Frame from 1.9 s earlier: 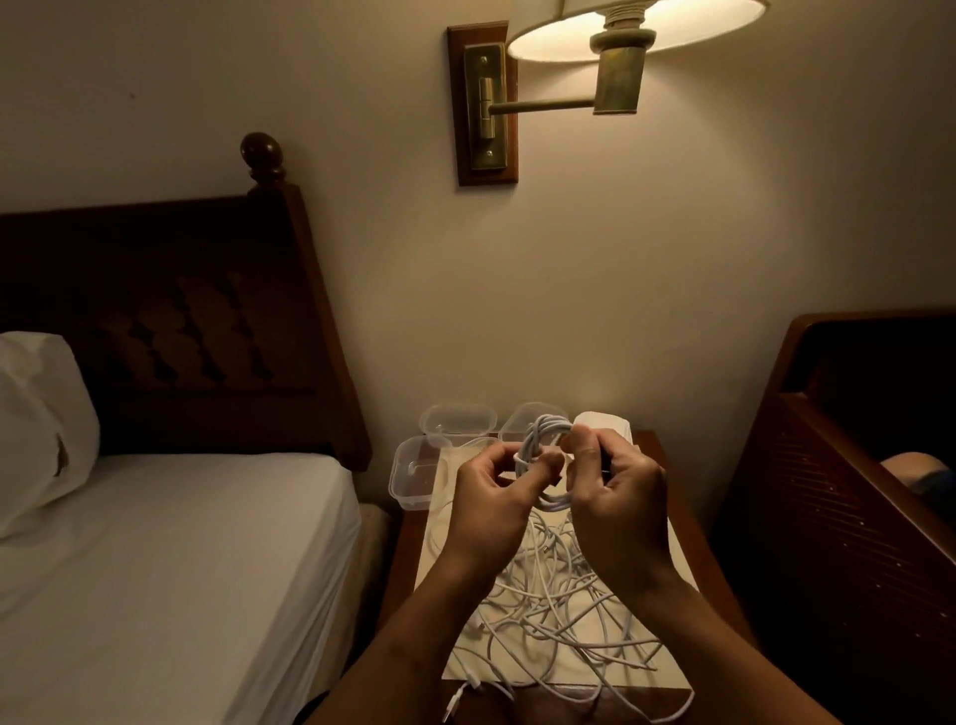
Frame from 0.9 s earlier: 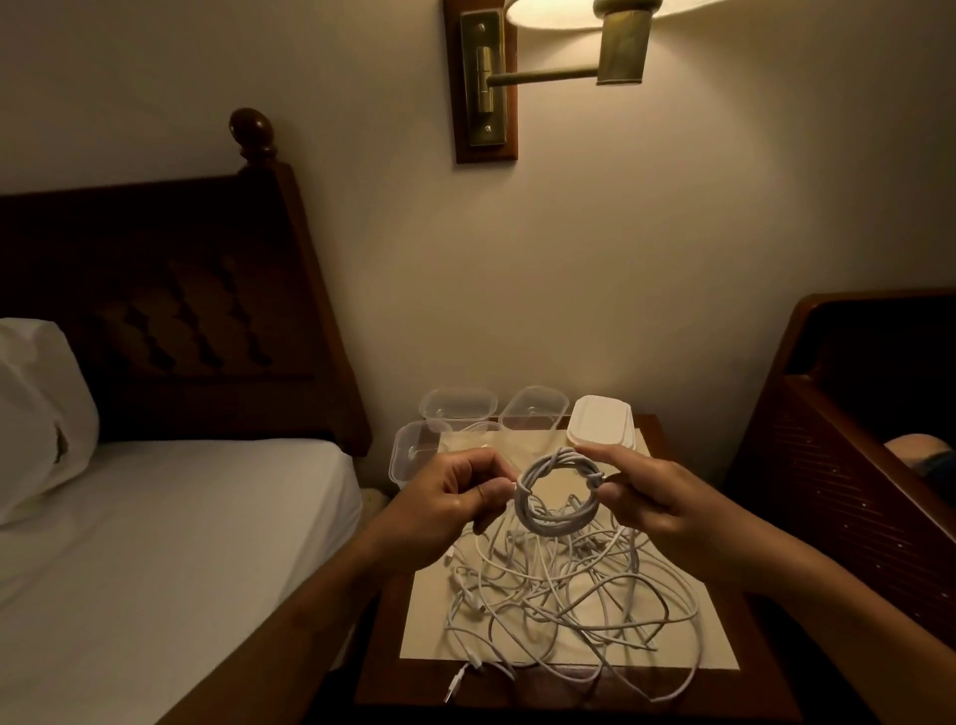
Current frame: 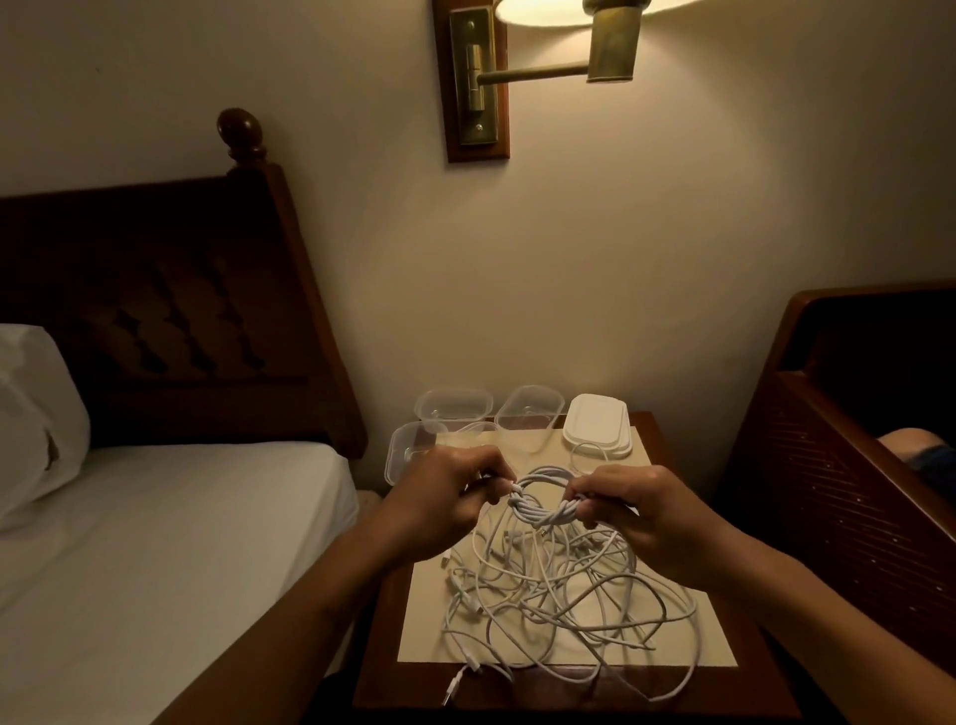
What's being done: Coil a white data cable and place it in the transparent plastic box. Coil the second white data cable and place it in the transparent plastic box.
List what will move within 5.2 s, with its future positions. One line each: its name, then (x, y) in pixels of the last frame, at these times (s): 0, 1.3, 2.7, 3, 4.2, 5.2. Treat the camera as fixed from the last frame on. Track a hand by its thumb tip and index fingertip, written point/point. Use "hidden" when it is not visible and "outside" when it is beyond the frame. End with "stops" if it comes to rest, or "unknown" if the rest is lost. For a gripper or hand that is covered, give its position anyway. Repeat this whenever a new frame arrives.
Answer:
white data cable: (545, 498) (539, 391) (519, 411) (519, 413) (526, 410) (526, 410)
left hand: (506, 485)/(516, 485) (494, 525)/(480, 495) (493, 526)/(479, 494) (492, 526)/(478, 493) (494, 524)/(495, 503) (509, 328)/(529, 342)
right hand: (581, 507)/(558, 501) (550, 401)/(541, 408) (528, 413)/(534, 420) (526, 429)/(538, 420) (526, 415)/(527, 422) (511, 469)/(511, 453)

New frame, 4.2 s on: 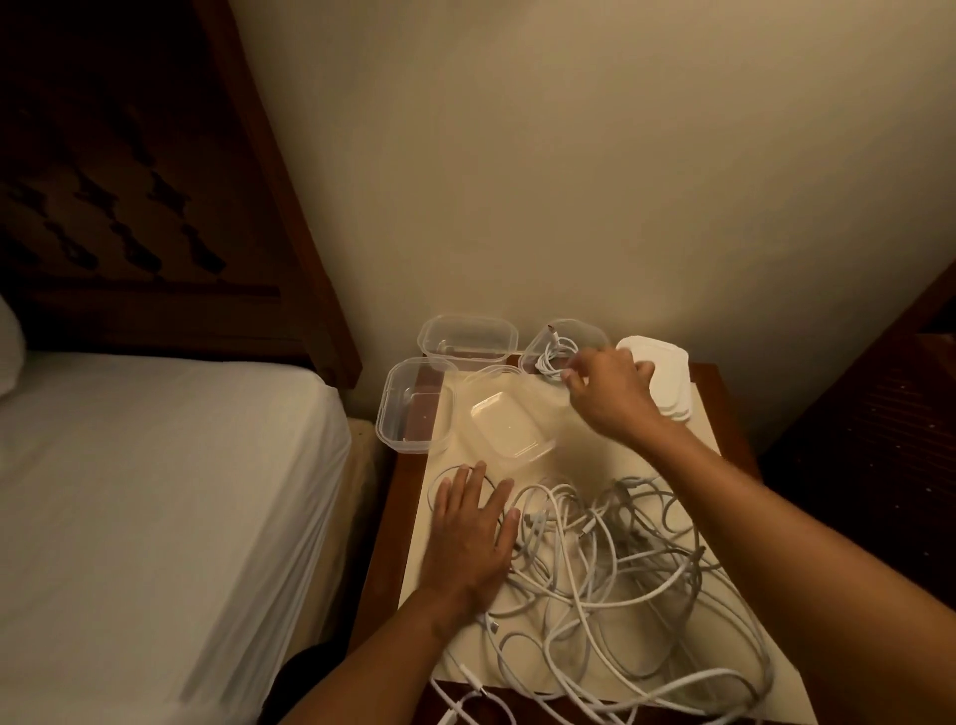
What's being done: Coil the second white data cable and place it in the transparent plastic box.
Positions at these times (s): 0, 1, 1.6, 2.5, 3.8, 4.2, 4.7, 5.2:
white data cable: hidden (632, 416) (647, 468) (629, 448) (652, 429) (626, 422) (631, 549) (630, 525)
tangle of white cables: (600, 583) (600, 583) (600, 583) (575, 596) outside outside hidden hidden
left hand: (515, 509)/(515, 475) (602, 261)/(640, 294) (612, 465)/(615, 501) (657, 443)/(635, 445) (643, 431)/(612, 466) (577, 409)/(600, 441) (619, 482)/(592, 445) (641, 416)/(626, 425)
right hand: (567, 368)/(566, 375) (578, 515)/(577, 482) (660, 473)/(654, 509) (646, 460)/(632, 481) (654, 438)/(636, 434) (711, 457)/(678, 455) (735, 473)/(712, 493) (680, 557)/(631, 555)

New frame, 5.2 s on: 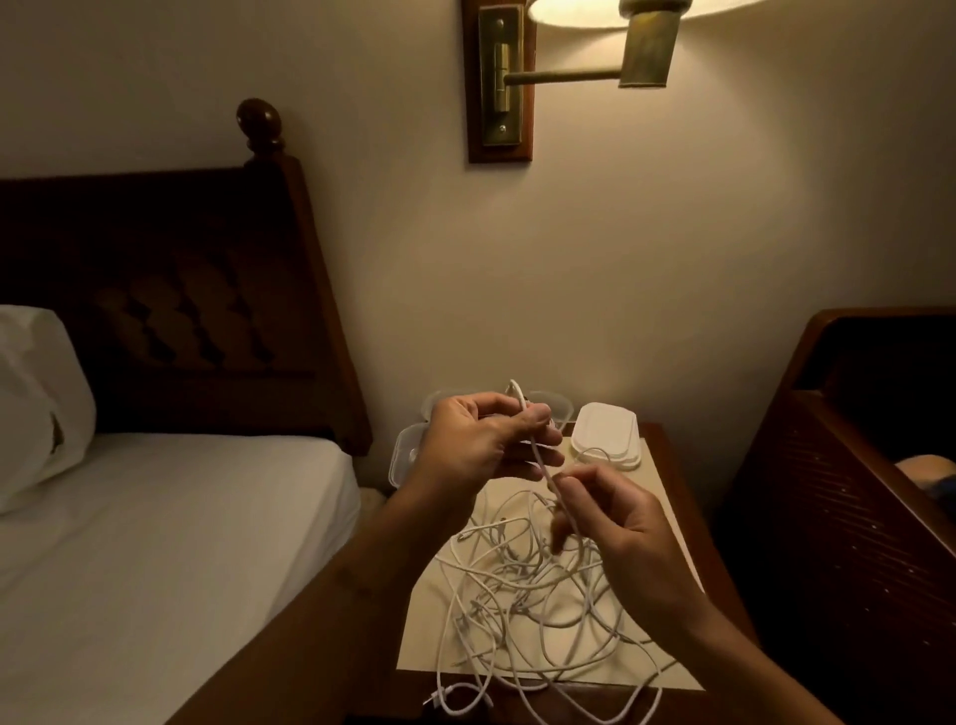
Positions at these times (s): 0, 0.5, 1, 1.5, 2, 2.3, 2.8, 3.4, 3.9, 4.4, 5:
white data cable: (545, 471) (560, 436) (543, 486) (527, 473) (533, 481) (539, 503) (524, 480) (553, 498) (540, 476) (580, 509) (549, 498)
left hand: (544, 409)/(543, 421) (566, 394)/(571, 451) (584, 428)/(641, 469) (562, 408)/(593, 417) (562, 426)/(575, 534) (572, 448)/(617, 495) (539, 445)/(586, 435) (578, 432)/(625, 540) (553, 414)/(604, 440) (592, 454)/(591, 520) (565, 431)/(597, 481)
right hand: (569, 483)/(547, 489) (585, 432)/(577, 427) (567, 443)/(562, 439) (524, 518)/(515, 526) (576, 440)/(575, 442) (568, 457)/(544, 456) (539, 541)/(535, 556) (592, 442)/(579, 445) (549, 529)/(539, 561) (562, 511)/(567, 506) (573, 492)/(556, 505)

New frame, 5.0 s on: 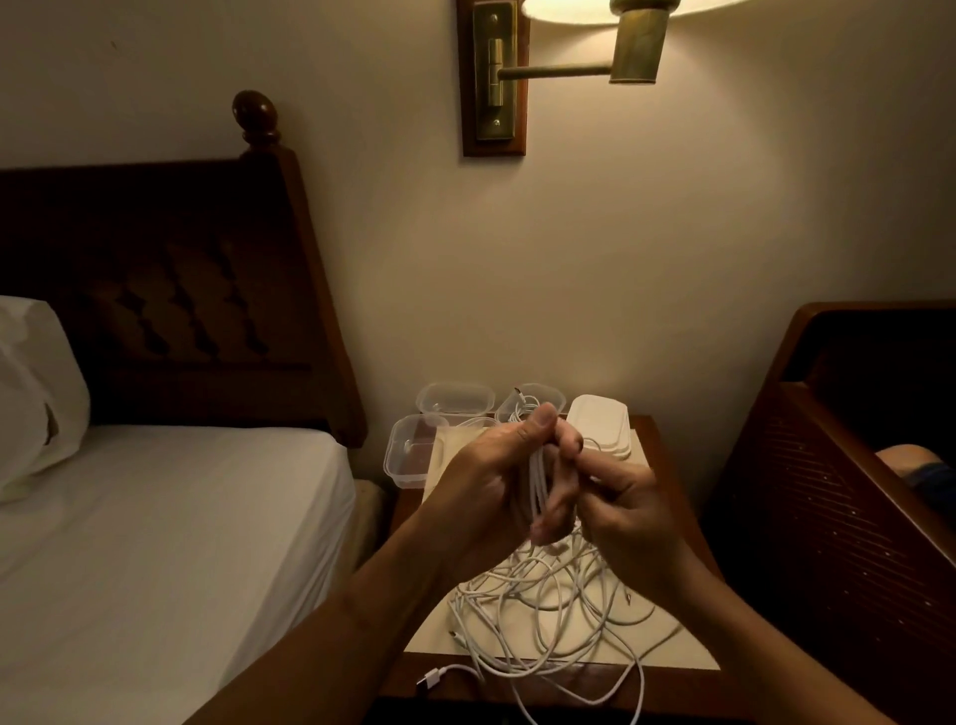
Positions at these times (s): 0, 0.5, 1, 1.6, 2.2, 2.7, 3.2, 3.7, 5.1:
white data cable: (538, 478) (538, 439) (544, 471) (544, 452) (527, 449) (546, 444) (520, 469) (523, 444) (534, 450)
left hand: (553, 413)/(583, 460) (560, 399)/(558, 435) (549, 412)/(547, 467) (571, 424)/(551, 467) (531, 386)/(557, 442) (578, 427)/(558, 482) (547, 423)/(548, 492) (518, 397)/(476, 446) (524, 399)/(488, 470)
right hand: (562, 474)/(545, 485) (533, 476)/(531, 485) (562, 423)/(538, 427) (549, 484)/(544, 492) (559, 445)/(540, 462) (545, 489)/(535, 496) (561, 430)/(544, 442) (551, 458)/(536, 503) (554, 455)/(536, 480)

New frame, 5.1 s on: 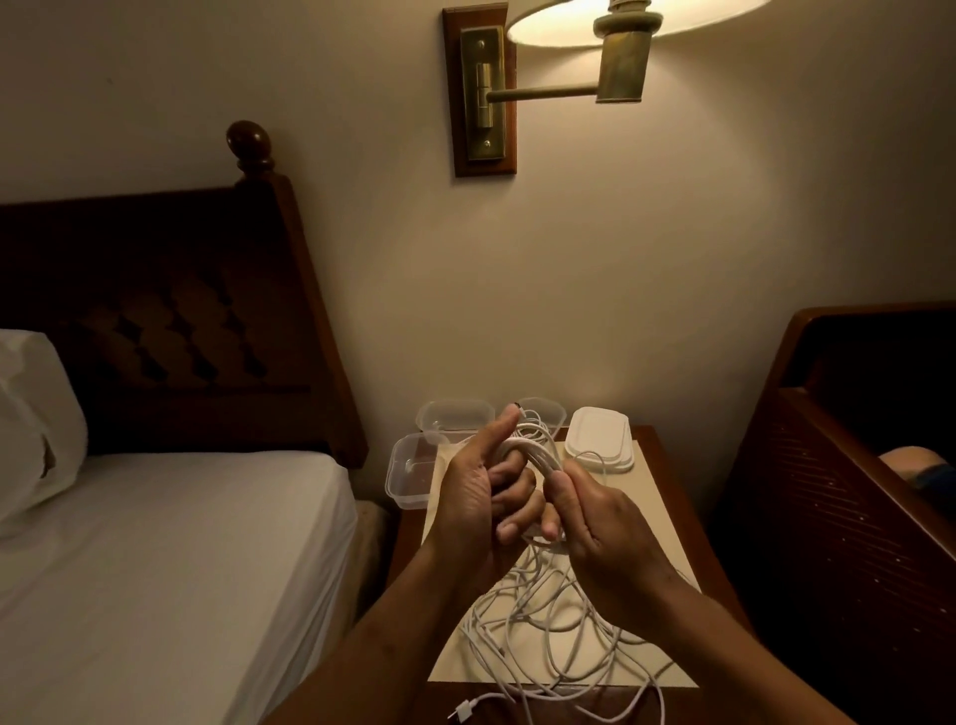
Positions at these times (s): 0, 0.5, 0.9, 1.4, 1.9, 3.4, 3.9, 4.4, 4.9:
white data cable: (536, 471) (545, 480) (541, 485) (536, 486) (544, 484) (561, 487) (565, 489) (542, 484) (547, 485)
left hand: (524, 419)/(490, 493) (528, 416)/(490, 479) (527, 408)/(489, 458) (536, 424)/(522, 452) (536, 408)/(511, 478) (560, 427)/(526, 465) (563, 431)/(514, 466) (534, 426)/(530, 459) (544, 433)/(527, 457)
right hand: (556, 476)/(539, 500) (562, 476)/(550, 510) (588, 498)/(570, 515) (572, 499)/(543, 463) (559, 465)/(540, 459) (602, 419)/(583, 413) (569, 476)/(542, 451) (571, 464)/(559, 454) (541, 499)/(535, 477)

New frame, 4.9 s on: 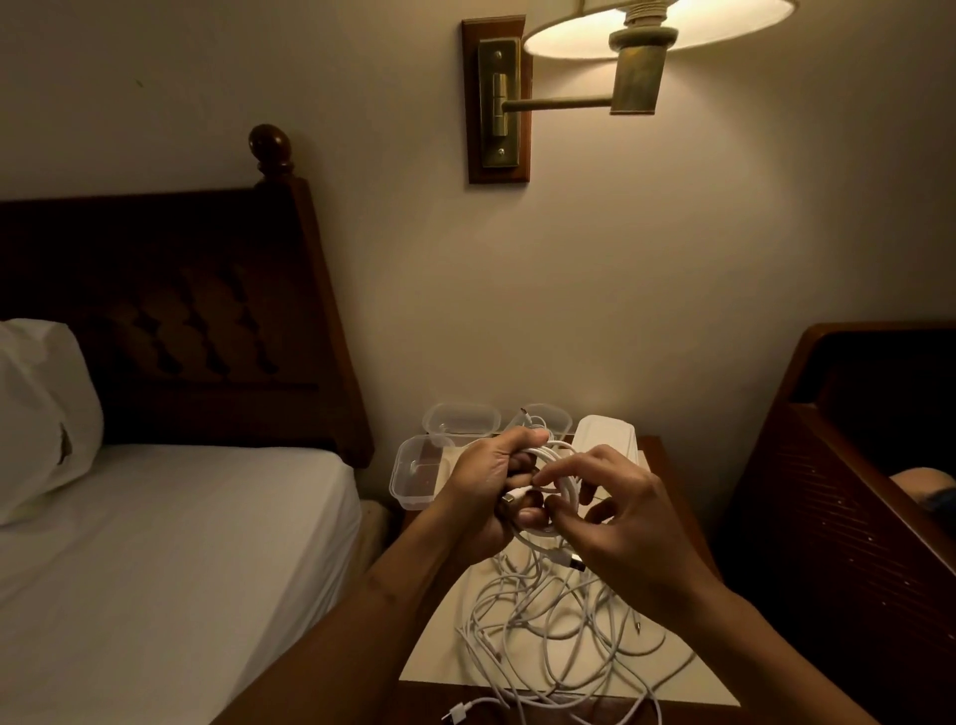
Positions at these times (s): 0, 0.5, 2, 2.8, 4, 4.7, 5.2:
left hand: (548, 439)/(529, 462) (549, 452)/(524, 473) (536, 431)/(494, 459) (542, 438)/(539, 471) (529, 436)/(497, 452) (542, 436)/(519, 454) (537, 449)/(506, 468)
right hand: (542, 504)/(537, 483) (529, 524)/(539, 502) (556, 461)/(545, 450) (565, 469)/(533, 487) (566, 530)/(561, 546) (556, 485)/(544, 429) (562, 484)/(537, 468)

